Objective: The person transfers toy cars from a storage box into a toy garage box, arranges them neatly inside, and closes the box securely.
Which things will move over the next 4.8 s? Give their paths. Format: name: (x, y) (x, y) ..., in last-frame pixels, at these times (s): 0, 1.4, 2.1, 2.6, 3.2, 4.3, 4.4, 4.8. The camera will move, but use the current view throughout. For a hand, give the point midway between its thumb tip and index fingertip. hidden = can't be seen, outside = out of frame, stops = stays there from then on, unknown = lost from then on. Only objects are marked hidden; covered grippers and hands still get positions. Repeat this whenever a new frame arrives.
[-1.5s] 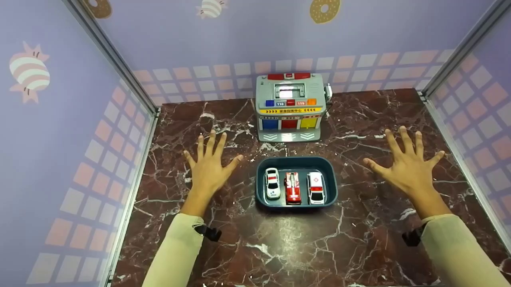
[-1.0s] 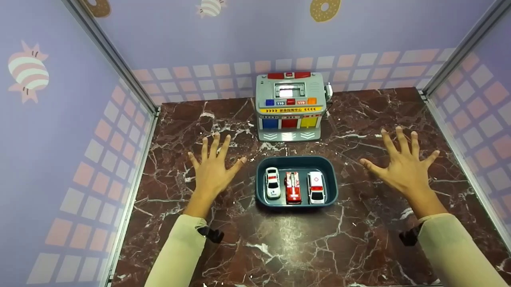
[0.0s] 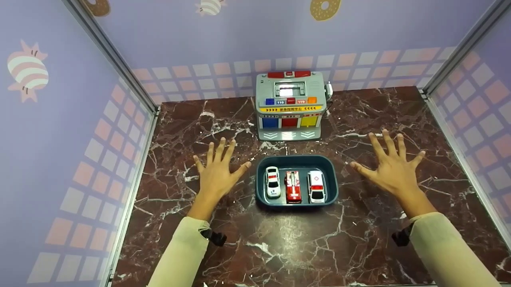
left hand: (239, 148) (252, 135) (254, 119) (259, 110) (263, 103) stops

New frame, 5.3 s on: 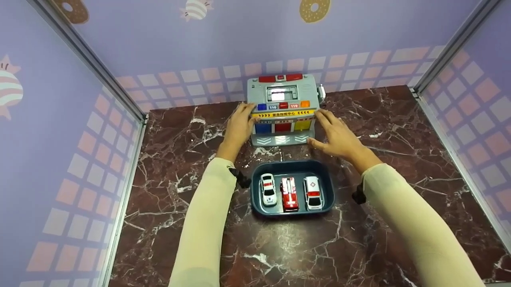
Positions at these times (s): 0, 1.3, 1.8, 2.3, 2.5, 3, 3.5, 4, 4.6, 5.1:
right hand: (308, 122) (305, 114) (304, 113) (306, 113) (307, 113) (310, 114) (309, 114) (310, 115) (308, 119) (312, 123)

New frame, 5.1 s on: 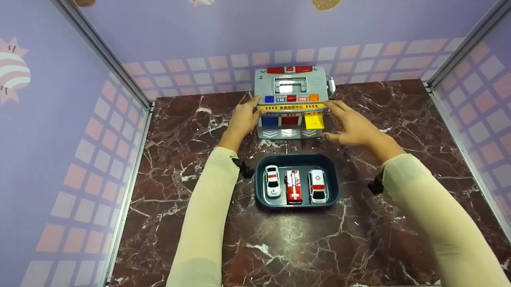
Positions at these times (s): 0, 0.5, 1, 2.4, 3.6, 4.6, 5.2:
right hand: (320, 115) (324, 129) (323, 151) (319, 170) (313, 179) stops

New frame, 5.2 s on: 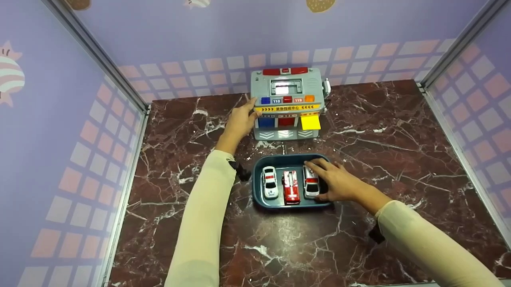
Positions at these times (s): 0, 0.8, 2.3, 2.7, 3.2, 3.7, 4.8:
white toy ambulance: (311, 183) (312, 183) (313, 176) (314, 171) (317, 168) (320, 165) (319, 153)
right hand: (307, 177) (306, 178) (309, 172) (308, 168) (312, 165) (315, 162) (316, 150)

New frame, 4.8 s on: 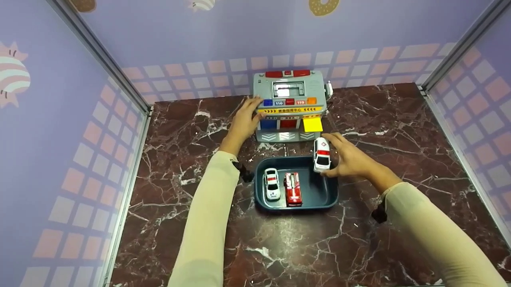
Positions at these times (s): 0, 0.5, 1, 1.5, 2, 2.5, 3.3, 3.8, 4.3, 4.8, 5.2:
white toy ambulance: (322, 155) (323, 151) (321, 145) (318, 142) (314, 141) (310, 142) (309, 140) (308, 139) (309, 138) stops
right hand: (318, 152) (321, 148) (319, 142) (317, 137) (311, 136) (309, 137) (309, 137) (307, 137) (312, 133) (311, 127) (311, 125)

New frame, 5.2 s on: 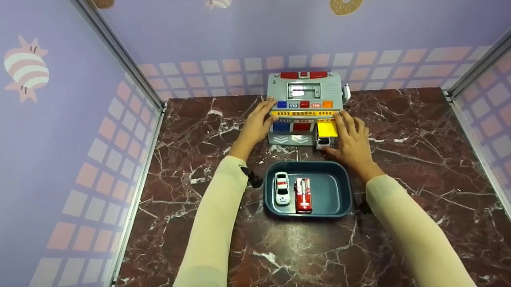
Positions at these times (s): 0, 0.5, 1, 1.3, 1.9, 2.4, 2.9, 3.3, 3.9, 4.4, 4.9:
right hand: (326, 129) (325, 124) (327, 121) (328, 119) (328, 118) (324, 124) (326, 122) (328, 121) (329, 117) stops

